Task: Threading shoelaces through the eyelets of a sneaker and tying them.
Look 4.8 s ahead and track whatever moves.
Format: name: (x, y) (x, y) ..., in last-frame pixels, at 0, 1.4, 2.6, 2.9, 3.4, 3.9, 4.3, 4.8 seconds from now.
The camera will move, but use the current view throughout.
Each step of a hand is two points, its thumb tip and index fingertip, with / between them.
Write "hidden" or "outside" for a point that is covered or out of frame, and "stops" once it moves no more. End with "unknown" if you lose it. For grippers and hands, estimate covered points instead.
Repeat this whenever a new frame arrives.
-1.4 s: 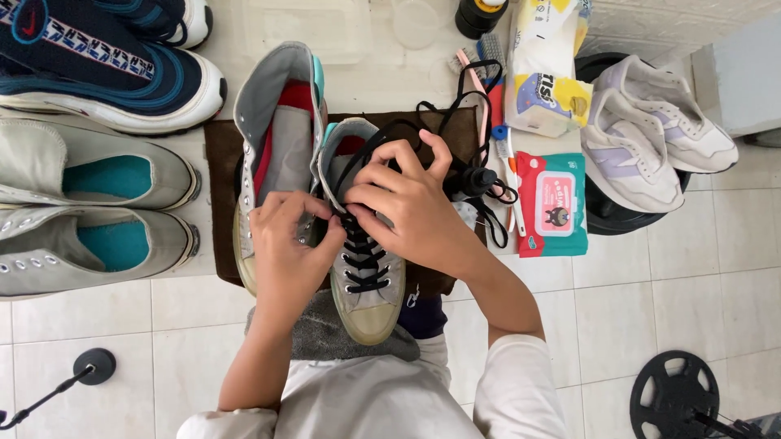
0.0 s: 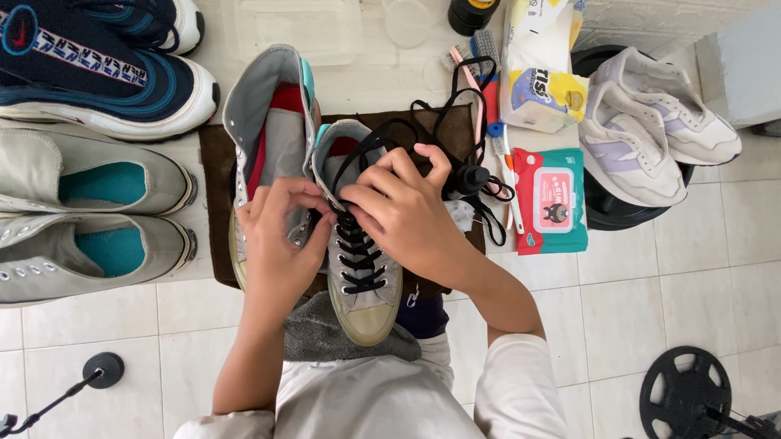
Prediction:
black shoelace: (351, 235) (350, 233) (352, 227) (353, 226) (360, 229) (360, 223) stops
left hand: (332, 214)/(320, 196) (313, 190)/(322, 201) (308, 185)/(321, 204) (308, 186)/(320, 199) (354, 201)/(367, 187) (364, 199)/(365, 199) (349, 186)/(346, 193) (339, 194)/(341, 195)
right hand: (353, 193)/(344, 195) (349, 204)/(361, 211) (375, 225)/(364, 230) (371, 220)/(358, 230) (381, 230)/(366, 221) (362, 240)/(356, 242) (367, 230)/(363, 232) (369, 223)/(362, 221)

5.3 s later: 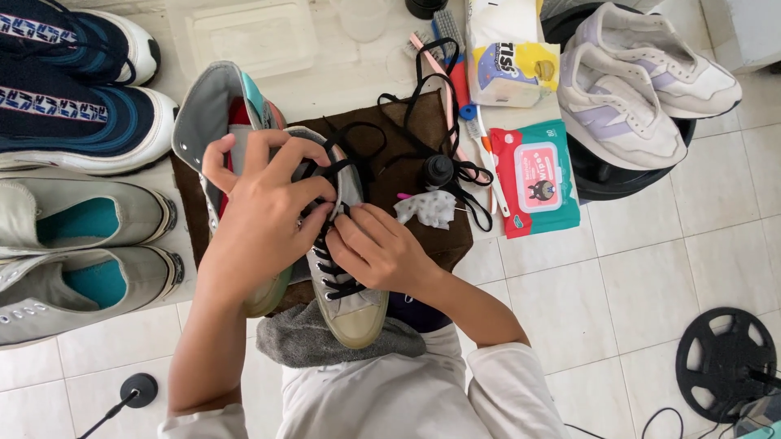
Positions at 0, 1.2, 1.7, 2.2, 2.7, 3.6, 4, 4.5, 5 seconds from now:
black shoelace: (328, 227) (327, 229) (327, 231) (331, 230) (338, 240) stops
left hand: (321, 207)/(320, 209) (281, 232)/(313, 189) (302, 215)/(293, 211) (325, 229)/(303, 223) (319, 221)/(329, 218) (322, 211)/(323, 221) (327, 220)/(325, 233) (318, 210)/(330, 228) (334, 231)/(343, 226)
right hand: (338, 232)/(333, 229) (351, 200)/(329, 182) (370, 192)/(352, 174) (367, 202)/(346, 182) (359, 193)/(331, 171) (340, 182)/(360, 188) (329, 198)/(337, 189) (320, 184)/(330, 175) (349, 206)/(352, 228)

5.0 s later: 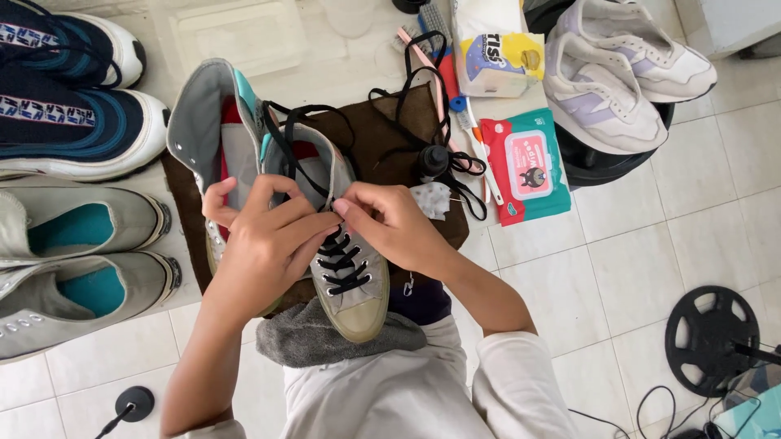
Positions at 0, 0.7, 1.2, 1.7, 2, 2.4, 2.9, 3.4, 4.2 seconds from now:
grey high-top sneaker: (339, 237) (335, 240) (336, 241) (335, 240) (333, 243) (334, 242) (338, 251) (338, 244) (334, 252)
left hand: (327, 230)/(335, 225) (314, 192)/(326, 189) (279, 165)/(287, 183) (301, 225)/(292, 216) (305, 216)/(298, 216) (289, 231)/(310, 205) (300, 234)/(298, 215) (285, 214)/(302, 198) (306, 217)/(291, 214)
right hand: (341, 205)/(344, 226) (344, 191)/(340, 209) (323, 168)/(314, 169) (332, 168)/(348, 186) (334, 158)/(351, 180) (339, 215)/(338, 193) (313, 195)/(347, 201) (322, 200)/(331, 193) (303, 201)/(335, 198)

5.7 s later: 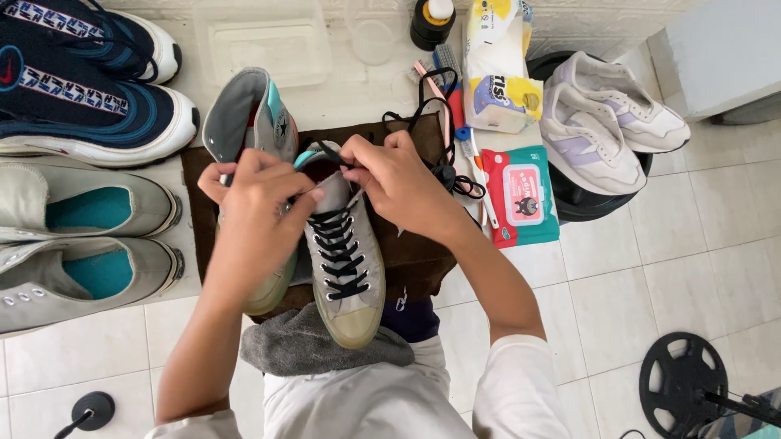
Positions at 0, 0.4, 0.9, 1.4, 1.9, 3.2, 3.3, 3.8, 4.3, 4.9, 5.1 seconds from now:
grey high-top sneaker: (340, 245) (342, 241) (362, 303) (404, 375) (402, 397) (397, 396) (402, 384) (364, 353) (351, 268) (343, 226) (345, 228)
black shoelace: (333, 233) (338, 232) (371, 358) (412, 422) (415, 431) (415, 422) (407, 416) (366, 384) (351, 280) (335, 230) (341, 231)
left hand: (318, 198)/(316, 204) (332, 188)/(320, 198) (298, 393)/(315, 275) (343, 434)/(347, 338) outside/(372, 361) outside/(390, 337) (343, 429)/(385, 329) (317, 379)/(351, 337) (321, 299)/(347, 285) (365, 314)/(326, 268) (369, 316)/(329, 272)
right hand: (352, 175)/(349, 167) (341, 200)/(349, 198) (434, 325)/(444, 325) outside/(472, 431) (464, 428)/(475, 415) (459, 408)/(462, 395) (457, 412)/(459, 397) (417, 374)/(423, 381) (334, 244)/(330, 248) (335, 172)/(326, 162) (349, 167)/(328, 153)

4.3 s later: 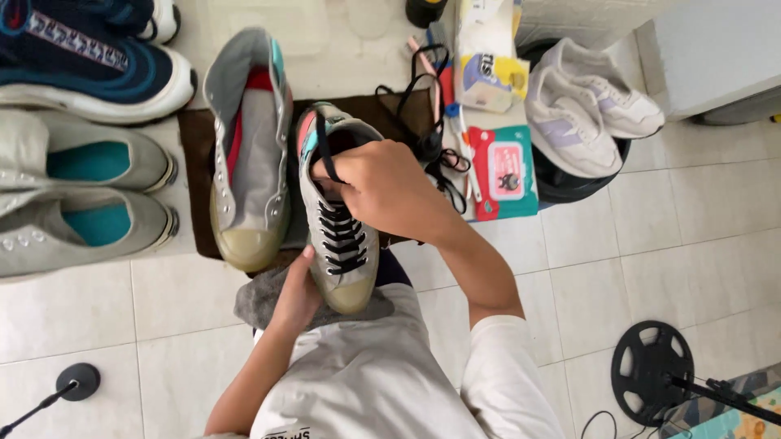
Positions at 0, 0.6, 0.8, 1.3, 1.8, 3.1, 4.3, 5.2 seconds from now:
grey high-top sneaker: (339, 213) (335, 172) (336, 176) (338, 181) (335, 177) (349, 160) (347, 156) (347, 168)
black shoelace: (339, 224) (326, 175) (332, 178) (333, 183) (328, 161) (346, 160) (344, 148) (343, 161)
left hand: (309, 245)/(335, 239) (350, 261)/(316, 214) (354, 264)/(318, 220) (355, 258)/(314, 216) (353, 260)/(319, 223) (330, 142)/(303, 102) (342, 126)/(335, 135) (325, 155)/(326, 154)
right hand: (324, 177)/(320, 182) (330, 116)/(321, 105) (343, 114)/(324, 96) (329, 137)/(347, 135) (338, 119)/(325, 104) (337, 111)/(339, 109) (350, 120)/(355, 120) (345, 96)/(348, 104)

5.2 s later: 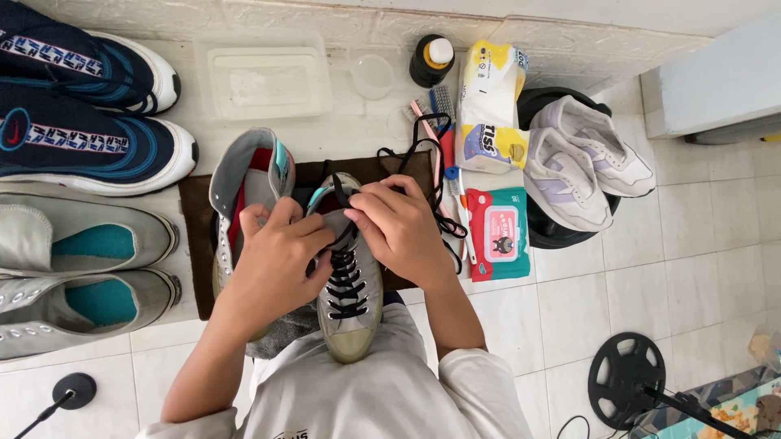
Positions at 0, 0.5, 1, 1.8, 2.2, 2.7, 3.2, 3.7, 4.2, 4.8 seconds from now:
grey high-top sneaker: (347, 268) (351, 267) (350, 268) (350, 269) (348, 261) (343, 249) stops
left hand: (325, 246)/(325, 245) (336, 247)/(330, 246) (330, 262)/(330, 261) (328, 244)/(331, 234) (330, 232)/(333, 207) (338, 291)/(346, 278) (330, 291)/(333, 285) (317, 286)/(329, 271) (332, 288)/(339, 267) (324, 280)/(323, 268)
right hand: (346, 206)/(349, 209) (339, 209)/(343, 211) (342, 223)/(347, 226) (343, 245)/(358, 256) (348, 229)/(354, 227) (378, 270)/(367, 262) (365, 275)/(357, 271) (365, 263)/(354, 261) (359, 266)/(353, 261) (362, 263)/(359, 261)

